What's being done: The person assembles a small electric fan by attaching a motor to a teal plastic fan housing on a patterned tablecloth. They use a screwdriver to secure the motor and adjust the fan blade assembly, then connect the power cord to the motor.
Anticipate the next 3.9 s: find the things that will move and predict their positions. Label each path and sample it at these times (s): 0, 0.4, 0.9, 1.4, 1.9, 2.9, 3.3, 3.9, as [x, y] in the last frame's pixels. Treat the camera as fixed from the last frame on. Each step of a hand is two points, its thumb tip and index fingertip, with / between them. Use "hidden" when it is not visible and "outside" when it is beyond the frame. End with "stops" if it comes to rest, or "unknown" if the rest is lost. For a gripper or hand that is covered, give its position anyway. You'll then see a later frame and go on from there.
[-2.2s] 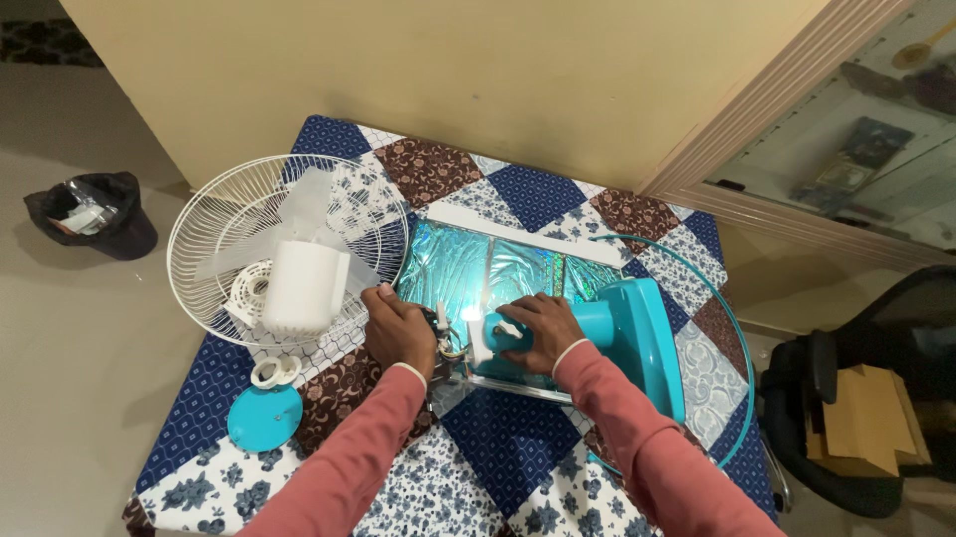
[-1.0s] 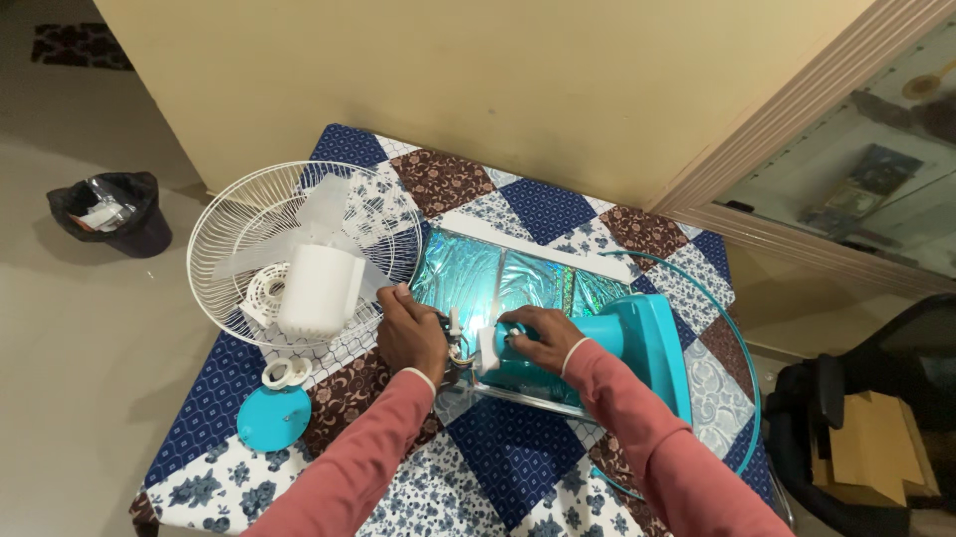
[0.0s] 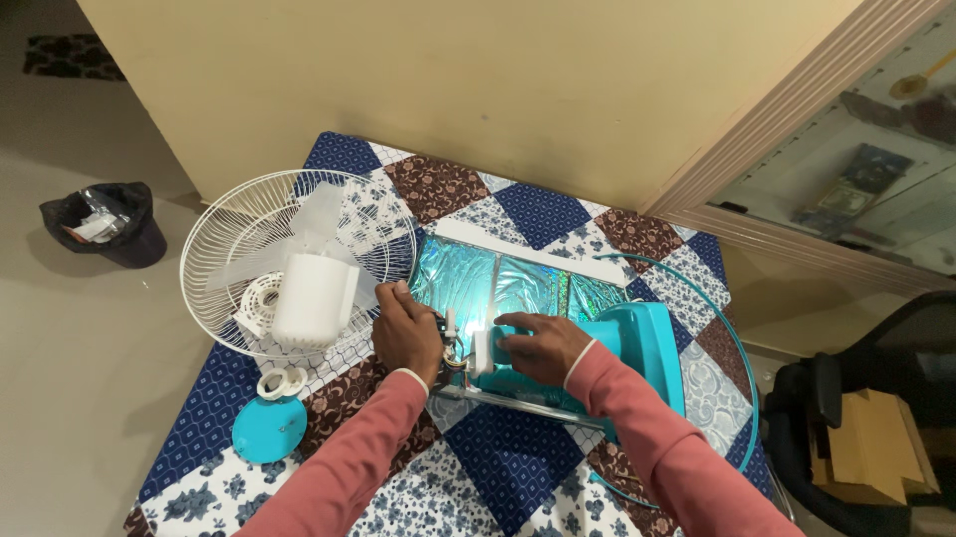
teal fan stand housing: [621, 351] [619, 346] [619, 346] [621, 343] [616, 342] [596, 352] [598, 346] [600, 336]
left hand: [403, 283]/[406, 292] [398, 282]/[400, 291] [403, 276]/[408, 286] [404, 273]/[409, 284] [409, 275]/[419, 285] [430, 279]/[431, 282] [439, 275]/[439, 281] [421, 266]/[426, 282]
right hand: [512, 355]/[504, 345] [514, 349]/[496, 335] [507, 339]/[505, 320] [511, 354]/[503, 317] [501, 314]/[498, 285] [438, 290]/[425, 271] [449, 285]/[440, 266] [547, 302]/[539, 310]

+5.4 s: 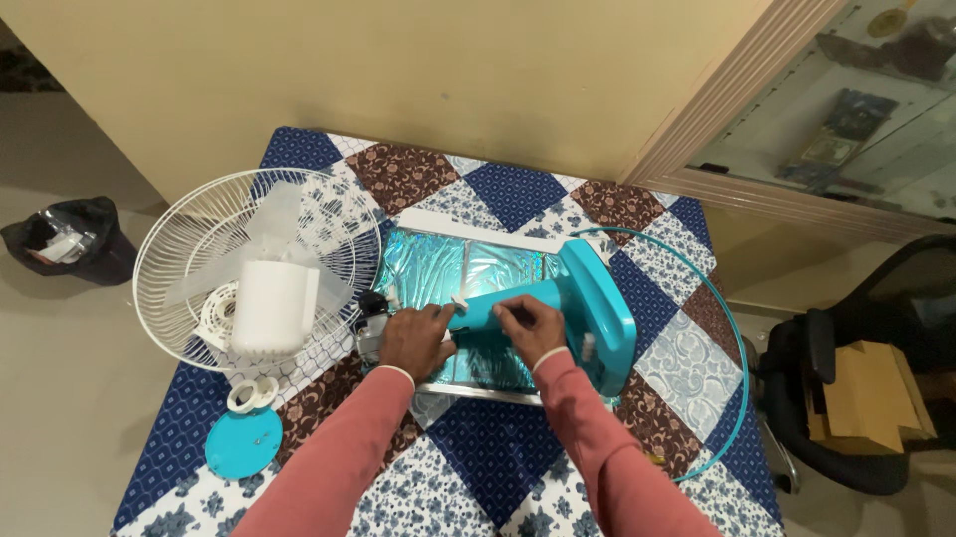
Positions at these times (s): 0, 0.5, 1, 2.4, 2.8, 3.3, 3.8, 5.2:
teal fan stand housing: [565, 307] [567, 285] [559, 298] [571, 292] [587, 293] [591, 290] [591, 304] [552, 240]
metal fan motor: [373, 330] [380, 313] [374, 304] [386, 307] [404, 315] [416, 324] [409, 320] [430, 353]
white wing knob: [459, 304] hidden hidden hidden [487, 294] [493, 296] hidden hidden
left hand: [449, 348]/[448, 311] [459, 338]/[460, 310] [453, 338]/[448, 311] [463, 337]/[463, 296] [473, 329]/[474, 303] [473, 330]/[481, 306] [480, 329]/[478, 303] [487, 293]/[469, 314]
right hand: [497, 311]/[498, 309] [479, 342]/[483, 340] [472, 349]/[478, 341] [492, 326]/[503, 325] [515, 325]/[519, 318] [526, 325]/[527, 319] [536, 347]/[538, 337] [493, 317]/[499, 308]

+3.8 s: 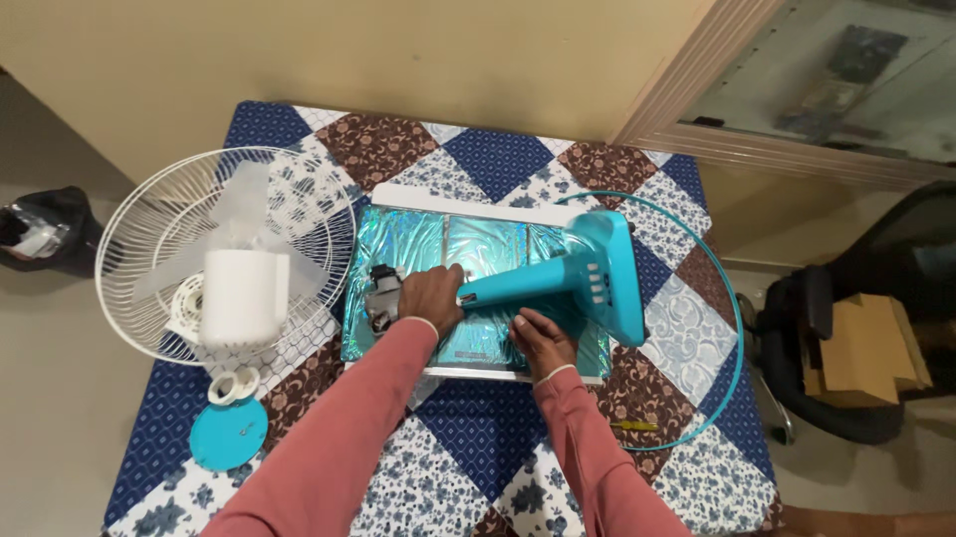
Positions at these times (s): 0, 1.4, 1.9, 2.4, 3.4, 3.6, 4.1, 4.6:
teal fan stand housing: [574, 276] [529, 211] stops
metal fan motor: [384, 303] [407, 337] stops
left hand: [459, 307]/[456, 280] [461, 272]/[446, 294] stops
right hand: [519, 322]/[522, 311] [469, 297]/[475, 287] [464, 296]/[467, 281] stops

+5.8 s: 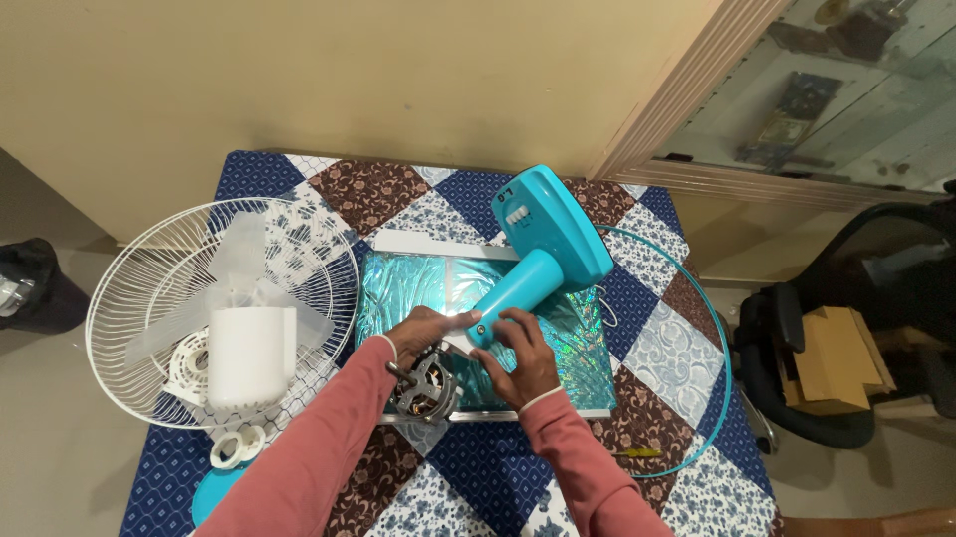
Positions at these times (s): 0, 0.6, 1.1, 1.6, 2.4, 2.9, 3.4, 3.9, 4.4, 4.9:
teal fan stand housing: [542, 260] [542, 260] [542, 260] [544, 263] [576, 296] [584, 302] [579, 313] [578, 316] [584, 324] [584, 327]
metal fan motor: [426, 388] [424, 389] [424, 390] [428, 391] [405, 358] [388, 341] [386, 348] stops
left hand: [475, 321]/[457, 340] [474, 320]/[455, 341] [475, 319]/[455, 341] [478, 322]/[453, 339] [482, 339]/[459, 314] [480, 358]/[468, 331] [470, 363]/[462, 339] [467, 355]/[460, 328] [450, 362]/[467, 332] [469, 367]/[462, 332]
right hand: [477, 352]/[493, 338] [479, 354]/[490, 336] [476, 353]/[485, 336] [515, 317]/[540, 306] [536, 296]/[525, 305] [547, 312]/[528, 306] [551, 300]/[536, 306] [543, 312]/[539, 312] [549, 322]/[545, 320] [551, 325]/[540, 323]

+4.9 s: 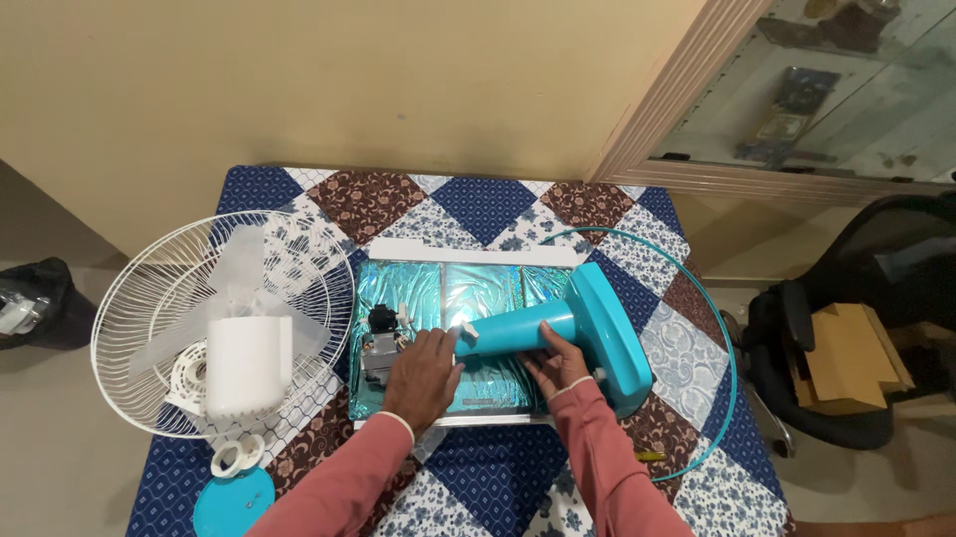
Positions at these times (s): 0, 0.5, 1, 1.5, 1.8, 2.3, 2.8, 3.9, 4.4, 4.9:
teal fan stand housing: [577, 327] [567, 329] [574, 333] [575, 335] [576, 340] [579, 331] [572, 337] [558, 331] stops
yellow screwdriver: [650, 456] [650, 456] [646, 444] [643, 433] [685, 335] [486, 330] [482, 344] [451, 337] [440, 339] [484, 366]
white wing knob: [469, 331] [462, 331] [462, 331] [462, 331] [462, 331] [462, 331] [462, 331] [453, 347] [457, 342] [460, 338]
left hand: [461, 369]/[454, 334] [458, 365]/[454, 340] [459, 367]/[452, 322] [440, 375]/[449, 329] [445, 373]/[448, 332] [460, 367]/[431, 324] [450, 383]/[430, 341] [458, 375]/[432, 348] stops
right hand: [545, 326]/[536, 324] [536, 391]/[528, 381] [620, 456]/[619, 443] [643, 448]/[639, 418] [683, 336]/[682, 328] [506, 338]/[493, 319] [499, 351]/[489, 336] [479, 339]/[460, 334] [450, 333]/[460, 327] [482, 375]/[478, 366]

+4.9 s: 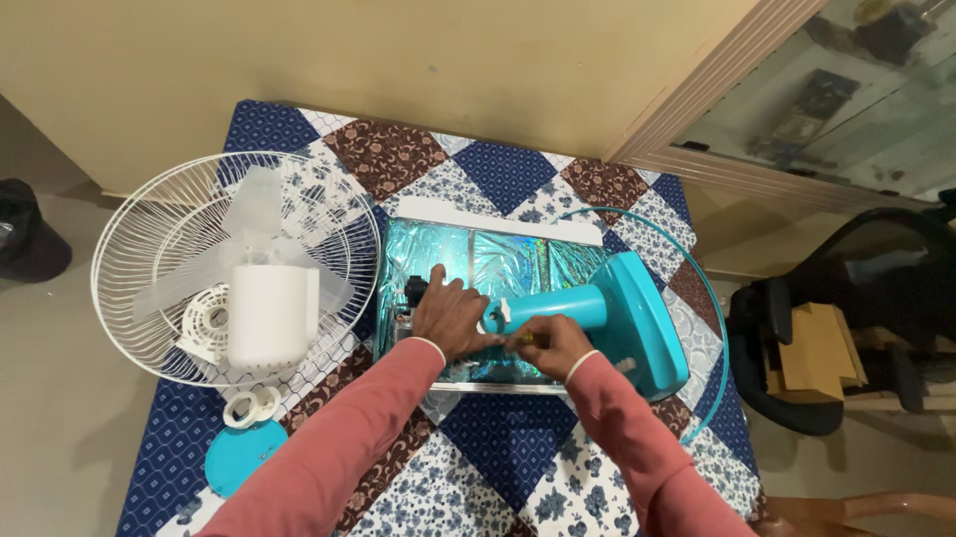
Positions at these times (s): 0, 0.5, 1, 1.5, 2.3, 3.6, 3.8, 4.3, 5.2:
yellow screwdriver: [524, 340] [505, 315] [521, 319] [506, 329] [526, 287] hidden hidden hidden hidden
right hand: [517, 348]/[512, 339] [503, 314]/[516, 315] [521, 329]/[509, 303] [502, 327]/[521, 321] [528, 299]/[526, 289] [505, 315]/[509, 310] [510, 318]/[489, 307] [514, 317]/[488, 306] [496, 322]/[491, 301]

